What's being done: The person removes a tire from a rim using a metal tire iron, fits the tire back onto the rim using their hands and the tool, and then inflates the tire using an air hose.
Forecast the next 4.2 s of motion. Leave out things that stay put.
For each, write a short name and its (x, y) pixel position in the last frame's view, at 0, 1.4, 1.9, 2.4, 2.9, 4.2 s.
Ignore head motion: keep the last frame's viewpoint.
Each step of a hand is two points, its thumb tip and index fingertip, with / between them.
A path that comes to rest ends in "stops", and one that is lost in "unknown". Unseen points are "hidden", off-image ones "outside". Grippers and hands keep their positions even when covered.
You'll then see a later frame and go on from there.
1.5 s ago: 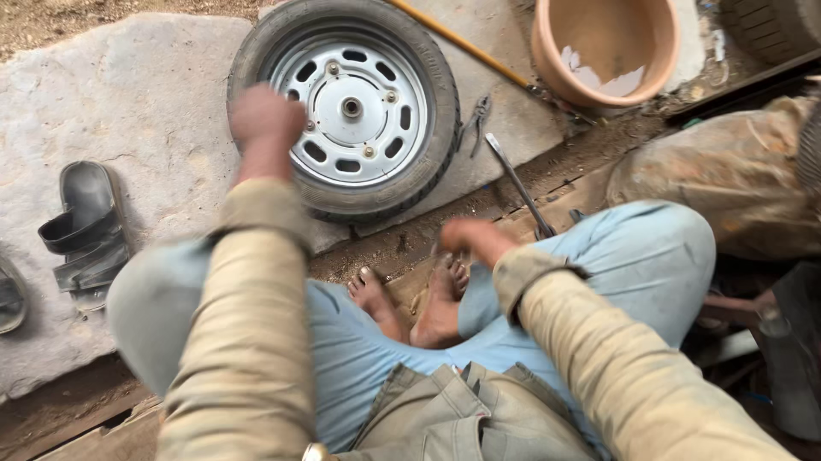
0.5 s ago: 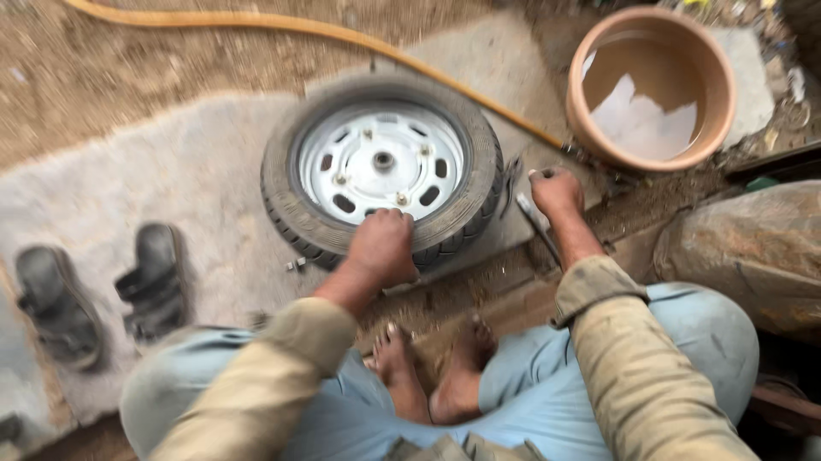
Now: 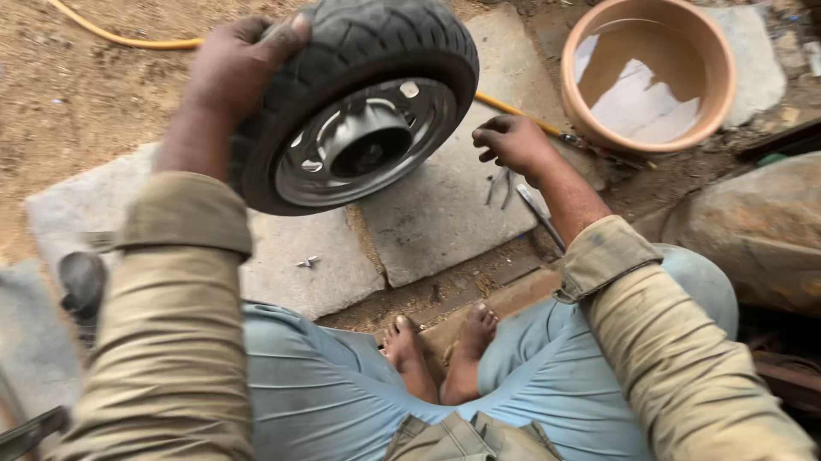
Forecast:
scooter wheel with black tire and silver rim: (355, 109) (383, 122) (350, 140) (365, 123) (360, 119) (345, 167)
left hand: (308, 33)/(296, 41) (319, 127)/(252, 83) (343, 121)/(256, 68) (371, 109)/(279, 43) (369, 96)/(279, 44) (392, 215)/(304, 210)
right hand: (477, 133)/(477, 135) (365, 39)/(371, 27) (439, 141)/(434, 157) (404, 185)/(402, 202) (409, 186)/(406, 195) (391, 176)/(395, 143)

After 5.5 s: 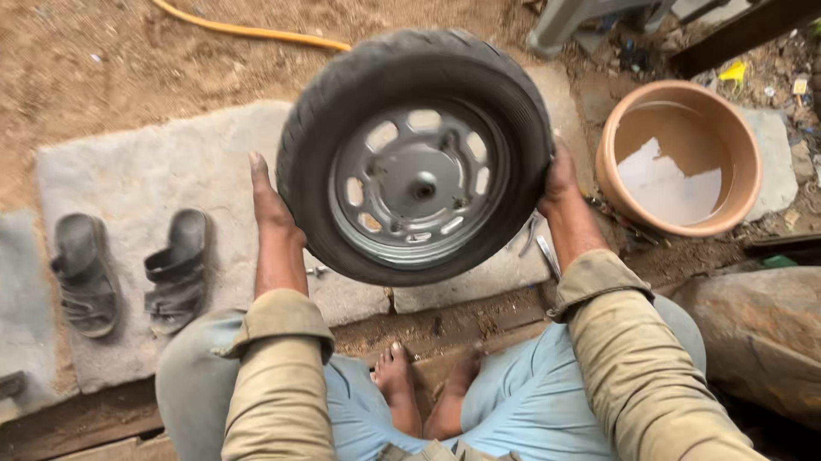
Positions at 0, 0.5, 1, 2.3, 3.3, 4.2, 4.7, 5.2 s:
scooter wheel with black tire and silver rim: (416, 164) (405, 204) (409, 194) (394, 191) (403, 189) (401, 184) (408, 190) (408, 197)
metal tire iron: (553, 265) (553, 265) (553, 265) (495, 175) (437, 157) (505, 244) (538, 296) (416, 327)
left hand: (257, 166)/(291, 172) (308, 176)/(311, 203) (346, 190)/(301, 196) (423, 246)/(414, 251) (432, 262)/(427, 261) (448, 259)/(412, 228) (391, 241)/(329, 260) (351, 190)/(323, 160)
right hand: (553, 140)/(519, 141) (514, 168)/(490, 178) (552, 225)/(558, 229) (461, 204)/(485, 202) (440, 193)/(437, 192) (508, 248)/(518, 249) (537, 305)/(544, 296) (407, 337)/(413, 338)

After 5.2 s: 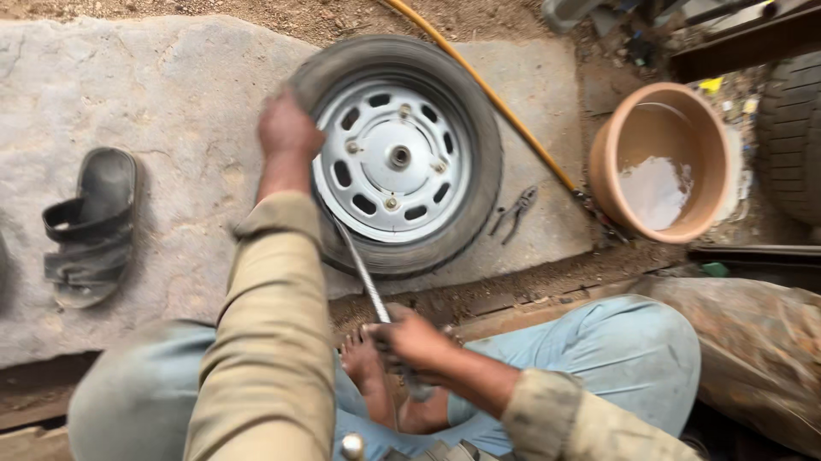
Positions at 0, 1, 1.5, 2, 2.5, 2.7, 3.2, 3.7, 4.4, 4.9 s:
scooter wheel with black tire and silver rim: (391, 156) (420, 168) (412, 170) (415, 170) (417, 165) (417, 166) (406, 163) (412, 170) (394, 165) (408, 171)
metal tire iron: (381, 311) (415, 292) (489, 164) (475, 168) (476, 166) (479, 172) (503, 293) (492, 323) (442, 308) (482, 223)
left hand: (322, 132)/(288, 83) (288, 165)/(293, 199) (283, 173)/(287, 204) (284, 172)/(290, 202) (287, 172)/(288, 202) (287, 168)/(285, 197) (281, 164)/(280, 193) (282, 154)/(283, 184) (301, 194)/(276, 228) (311, 194)/(285, 225)
right hand: (373, 327)/(379, 327) (413, 302)/(411, 299) (468, 187)/(490, 172) (468, 187)/(482, 171) (468, 190)/(479, 172) (473, 195)/(484, 178) (507, 310)/(504, 305) (471, 327)/(478, 312) (429, 318)/(436, 305) (473, 235)/(461, 219)

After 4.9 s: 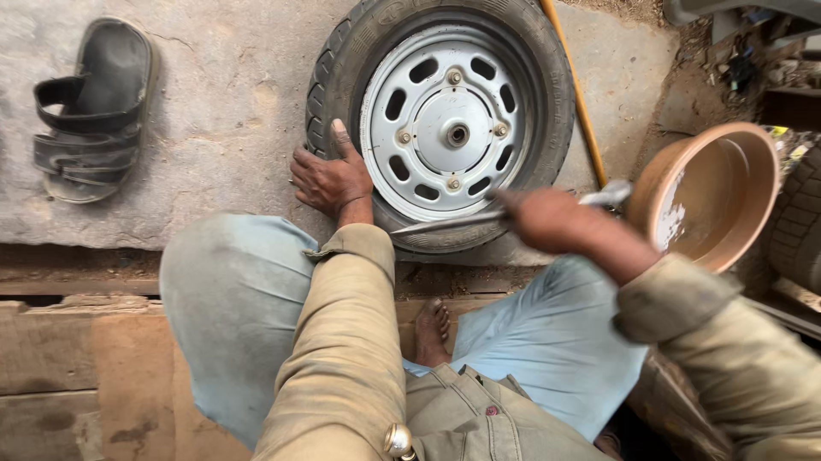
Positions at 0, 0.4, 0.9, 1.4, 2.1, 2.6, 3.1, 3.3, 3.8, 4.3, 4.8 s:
scooter wheel with black tire and silver rim: (448, 127) (449, 129) (452, 124) (443, 117) (438, 125) (434, 121) (465, 147) (463, 149) (462, 154) (469, 154) (472, 151)
metal tire iron: (511, 213) (534, 138) (520, 133) (568, 226) (535, 308) (482, 317) (403, 296) (394, 290) (526, 201) (510, 180) (513, 180)
left hand: (336, 123)/(298, 147) (341, 127)/(304, 150) (345, 120)/(305, 139) (339, 115)/(299, 134) (371, 147)/(290, 144) (370, 166)/(284, 160) (384, 87)/(336, 72) (364, 116)/(323, 136) (366, 121)/(326, 138) (370, 129)/(326, 139) (375, 125)/(327, 134)
right hand: (498, 223)/(489, 200) (502, 166)/(521, 161) (497, 178)/(517, 166) (571, 249)/(581, 245) (541, 320)/(540, 299) (476, 334)/(480, 319) (385, 305)/(384, 298) (383, 309)/(393, 297) (509, 209)/(528, 205) (492, 199)/(506, 185) (497, 199)/(515, 187)

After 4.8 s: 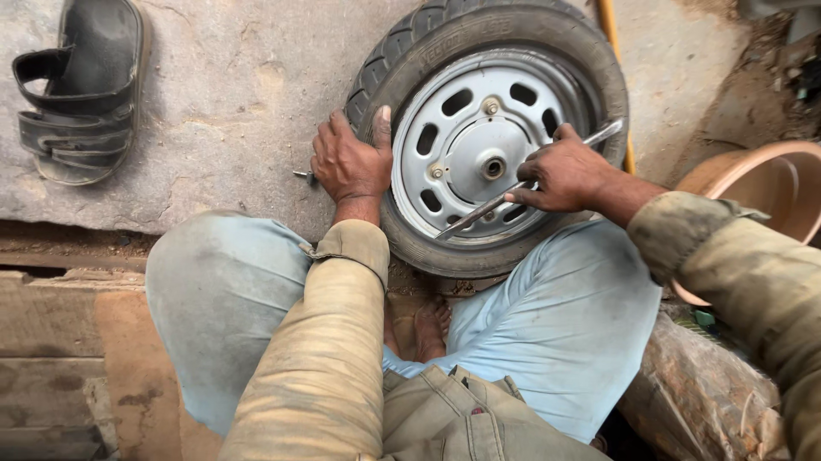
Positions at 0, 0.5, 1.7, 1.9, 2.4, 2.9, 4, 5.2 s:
scooter wheel with black tire and silver rim: (489, 146) (486, 146) (485, 141) (478, 119) (469, 115) (476, 133) (477, 134) (483, 126)
metal tire iron: (531, 181) (561, 228) (441, 341) (406, 315) (406, 269) (439, 293) (528, 226) outside
left hand: (384, 109)/(335, 113) (382, 106)/(330, 106) (387, 77)/(332, 80) (393, 49)/(345, 17) (390, 50)/(322, 47) (397, 77)/(330, 70) (405, 63)/(335, 65) (407, 68)/(341, 67)
right hand: (510, 201)/(533, 188) (562, 240)/(576, 237) (427, 359)/(433, 342) (387, 327)/(394, 320) (397, 289)/(392, 284) (435, 319)/(435, 305) (535, 251)/(532, 219) (758, 10)/outside

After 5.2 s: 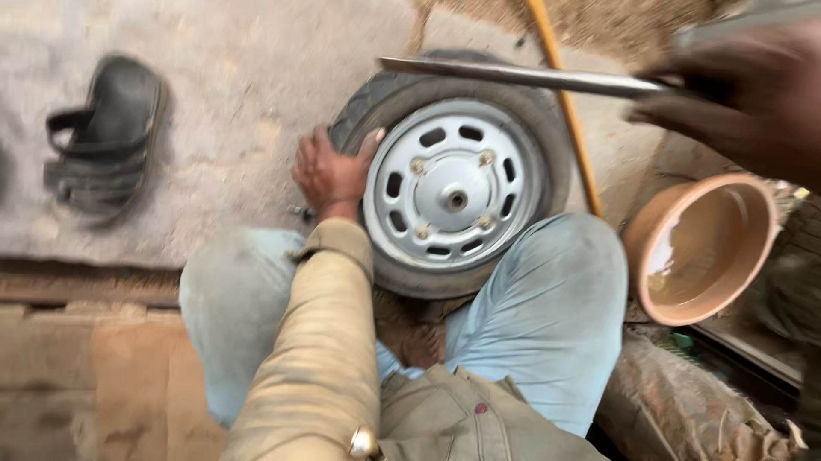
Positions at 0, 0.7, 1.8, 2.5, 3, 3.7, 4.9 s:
scooter wheel with black tire and silver rim: (450, 183) (451, 181) (462, 189) (459, 175) (438, 170) (450, 145) (459, 156)
metal tire iron: (641, 87) (487, 215) (486, 222) (383, 358) (436, 320) (392, 275) (533, 235)
left hand: (382, 137)/(323, 133) (377, 140)/(318, 133) (385, 143)/(325, 133) (381, 120)/(326, 107) (378, 201)/(292, 156) (376, 103)/(320, 110) (381, 113)/(324, 114)
right hand: (643, 120)/(645, 100) (483, 220)/(504, 204) (477, 234)/(497, 217) (377, 379)/(378, 364) (405, 317)/(403, 298) (368, 254)/(372, 257) (529, 252)/(536, 236)

